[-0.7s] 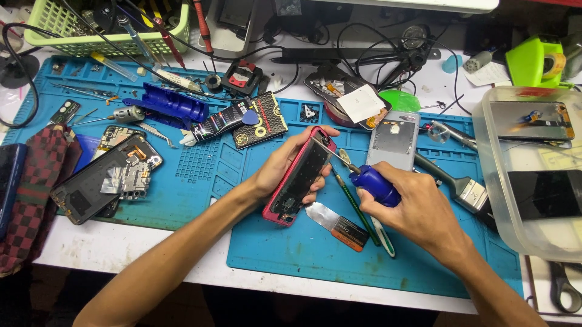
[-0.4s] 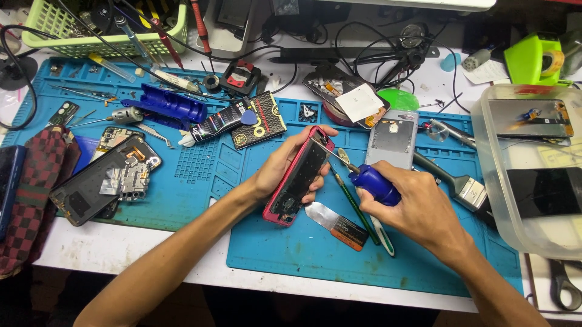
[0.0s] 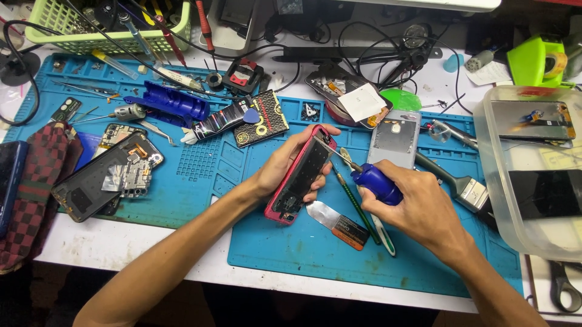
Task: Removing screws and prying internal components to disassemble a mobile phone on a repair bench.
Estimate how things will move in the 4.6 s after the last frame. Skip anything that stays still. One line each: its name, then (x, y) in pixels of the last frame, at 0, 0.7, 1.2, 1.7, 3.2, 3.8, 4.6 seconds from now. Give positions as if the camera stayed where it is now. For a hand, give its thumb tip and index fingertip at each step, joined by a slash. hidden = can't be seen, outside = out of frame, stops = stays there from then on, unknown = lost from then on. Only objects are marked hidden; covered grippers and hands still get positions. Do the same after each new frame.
pink phone frame: (300, 177) (300, 174) (299, 172) (298, 170) (298, 170) (298, 170) (295, 163)
blue rotary tool with metal shaft: (373, 182) (367, 188) (372, 186) (367, 191) (368, 189) (365, 193) (367, 194)
left hand: (308, 128)/(341, 132) (306, 127)/(337, 129) (308, 124)/(336, 125) (308, 122)/(335, 125) (307, 123)/(333, 125) (309, 123)/(335, 125) (305, 118)/(327, 116)
right hand: (357, 193)/(368, 175) (352, 199)/(361, 183) (358, 197)/(366, 178) (352, 204)/(360, 184) (351, 202)/(362, 181) (348, 205)/(359, 185) (351, 207)/(361, 185)

